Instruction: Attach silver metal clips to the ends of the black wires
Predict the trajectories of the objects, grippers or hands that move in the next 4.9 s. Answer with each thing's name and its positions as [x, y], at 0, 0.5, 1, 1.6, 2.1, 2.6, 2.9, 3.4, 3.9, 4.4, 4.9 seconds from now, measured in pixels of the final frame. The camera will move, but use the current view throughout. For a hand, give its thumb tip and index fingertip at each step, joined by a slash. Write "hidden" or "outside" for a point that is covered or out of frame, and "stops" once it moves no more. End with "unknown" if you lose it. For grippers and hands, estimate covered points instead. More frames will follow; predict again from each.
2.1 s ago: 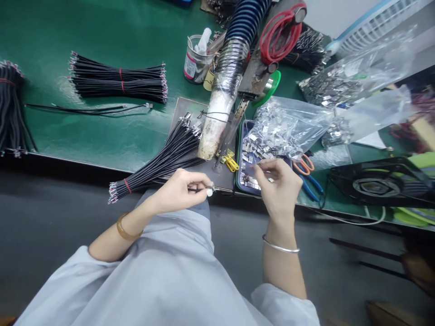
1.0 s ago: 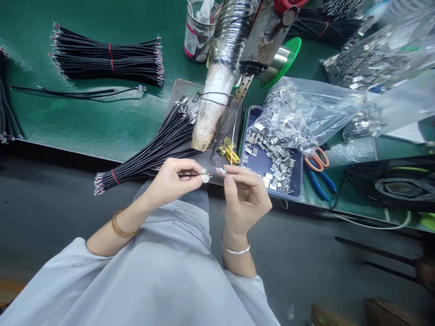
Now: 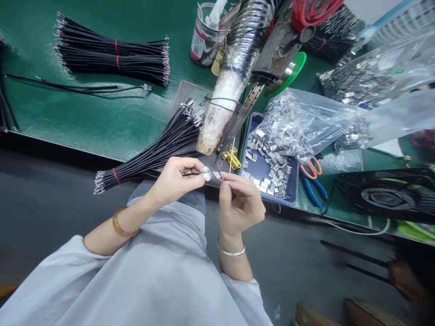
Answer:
silver metal clip: [217, 175] [212, 168] [214, 173] [214, 169] [223, 175] [213, 168] [219, 165] [219, 164] [217, 165] [220, 169] [219, 169]
black wire pair: [192, 174] [189, 168] [190, 175] [191, 176] [193, 175] [191, 168] [193, 166] [194, 165] [193, 166] stops
left hand: [210, 178]/[210, 181] [212, 172]/[208, 178] [215, 182]/[206, 185] [210, 180]/[209, 188] [209, 183]/[210, 185] [211, 172]/[211, 177] stops
right hand: [221, 181]/[221, 182] [212, 180]/[211, 183] [222, 177]/[221, 181] [213, 180]/[212, 182] [219, 183]/[217, 183] [213, 178]/[213, 182] [215, 176]/[216, 179] [215, 172]/[217, 177] [215, 172]/[216, 177] [233, 176]/[236, 176] [223, 174]/[224, 180]

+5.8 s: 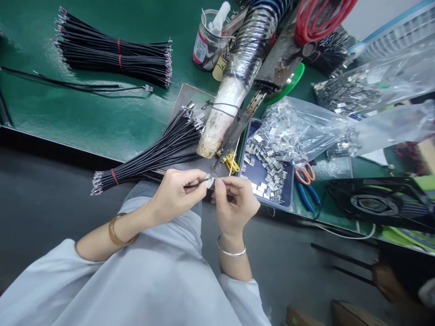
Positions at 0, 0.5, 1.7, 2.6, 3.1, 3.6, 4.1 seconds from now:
silver metal clip: [213, 180] [216, 171] [211, 177] [217, 173] [201, 174] hidden hidden
black wire pair: [194, 184] [193, 175] [194, 182] [197, 177] [185, 182] hidden hidden
black wire pair: hidden hidden hidden hidden hidden [199, 162] [199, 184]
left hand: [206, 182]/[208, 190] [205, 173]/[208, 178] [203, 179]/[206, 186] [206, 172]/[208, 180] [200, 176]/[202, 181] [201, 165]/[203, 171] [209, 183]/[213, 187]
right hand: [220, 179]/[220, 182] [216, 178]/[217, 183] [258, 196]/[267, 193] [217, 181]/[217, 185] [268, 178]/[273, 183] [255, 172]/[260, 176] [241, 183]/[244, 192]

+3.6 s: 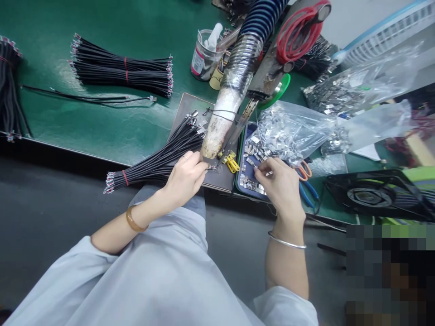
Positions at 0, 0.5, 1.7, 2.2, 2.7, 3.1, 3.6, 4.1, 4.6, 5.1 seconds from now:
silver metal clip: hidden [239, 182] [218, 179] [219, 178] [226, 177] [224, 173] [222, 168] [222, 168] [222, 168] [222, 174]
black wire pair: [203, 163] [204, 183] [200, 182] [202, 184] [198, 178] [197, 175] [199, 171] [200, 170] [201, 172] [202, 177]
left hand: [205, 166]/[207, 171] [214, 182]/[218, 185] [216, 184]/[217, 191] [214, 183]/[218, 187] [217, 183]/[211, 185] [215, 178]/[214, 183] [215, 173]/[214, 178] [214, 171]/[214, 175] [213, 171]/[216, 175] [217, 178]/[216, 181]
right hand: [256, 171]/[260, 175] [243, 180]/[247, 188] [221, 182]/[218, 185] [220, 183]/[218, 185] [228, 186]/[226, 183] [230, 182]/[229, 185] [219, 181]/[217, 184] [217, 179]/[215, 185] [219, 174]/[220, 178] [224, 177]/[225, 180]

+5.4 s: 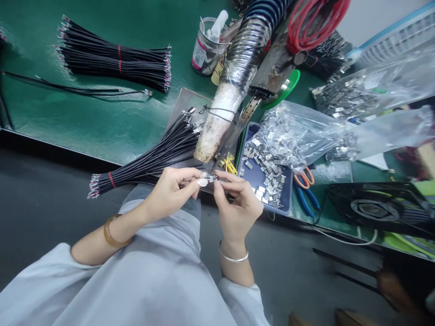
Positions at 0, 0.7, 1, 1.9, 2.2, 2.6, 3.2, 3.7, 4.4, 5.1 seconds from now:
silver metal clip: [211, 178] [213, 176] [217, 188] [213, 173] [214, 173] [214, 175] [213, 181] hidden hidden hidden
silver metal clip: hidden hidden hidden hidden hidden hidden hidden hidden [239, 178] [213, 181]
black wire pair: [188, 181] [188, 177] [195, 190] [190, 174] [191, 174] [193, 177] [193, 182] hidden hidden hidden
black wire pair: hidden hidden hidden hidden hidden hidden hidden [194, 165] [195, 186] [192, 184]
left hand: [205, 180]/[206, 191] [210, 177]/[210, 184] [208, 188]/[213, 193] [208, 176]/[203, 182] [208, 175]/[207, 181] [209, 178]/[206, 183] [208, 184]/[208, 189] [198, 170]/[198, 177] [206, 182]/[204, 191] [208, 187]/[207, 194]
right hand: [214, 181]/[214, 186] [211, 184]/[212, 192] [224, 178]/[226, 184] [212, 181]/[212, 184] [212, 181]/[212, 187] [214, 186]/[215, 192] [234, 195]/[230, 196] [249, 165]/[253, 172] [243, 181]/[242, 187] [216, 186]/[211, 188]

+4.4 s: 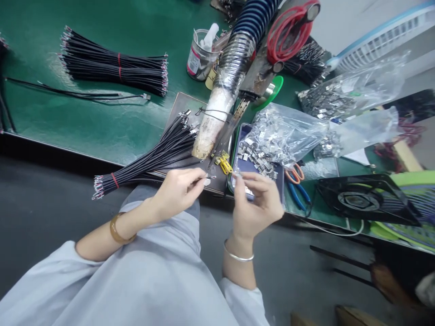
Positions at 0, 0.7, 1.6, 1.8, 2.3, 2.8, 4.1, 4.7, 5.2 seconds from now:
silver metal clip: [235, 174] [211, 177] [209, 178] [209, 178] [209, 181] [219, 180] [210, 168] [213, 169] [214, 174]
black wire pair: [194, 183] [191, 181] [188, 179] [189, 180] [191, 183] [190, 178] [191, 169] [192, 171] [193, 176]
left hand: [204, 179]/[203, 188] [207, 183]/[206, 190] [207, 186]/[203, 189] [208, 184]/[205, 189] [206, 187]/[204, 193] [211, 186]/[206, 186] [208, 171]/[207, 174] [207, 172]/[209, 176] [205, 178]/[207, 181]
right hand: [239, 176]/[238, 182] [214, 182]/[209, 184] [210, 184]/[206, 185] [211, 183]/[208, 184] [213, 185]/[210, 188] [223, 191]/[221, 187] [209, 181]/[207, 187] [210, 178]/[210, 181] [213, 179]/[213, 182]

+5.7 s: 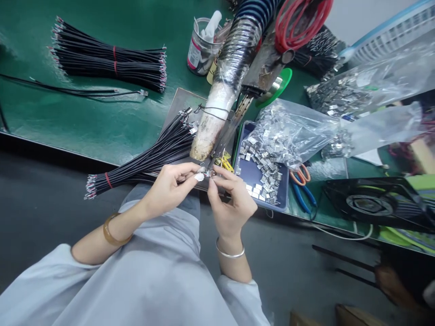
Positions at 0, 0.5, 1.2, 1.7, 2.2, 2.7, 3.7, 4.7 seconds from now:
silver metal clip: [210, 173] [211, 173] [210, 184] [209, 173] [210, 170] [211, 171] [198, 183] hidden
black wire pair: [186, 177] [186, 176] [188, 189] [188, 177] [188, 174] [189, 174] [182, 190] hidden
left hand: [204, 177]/[208, 181] [203, 175]/[207, 180] [201, 186]/[203, 193] [201, 177]/[207, 180] [202, 172]/[206, 179] [202, 172]/[206, 178] [197, 187]/[199, 191] [203, 186]/[195, 184]

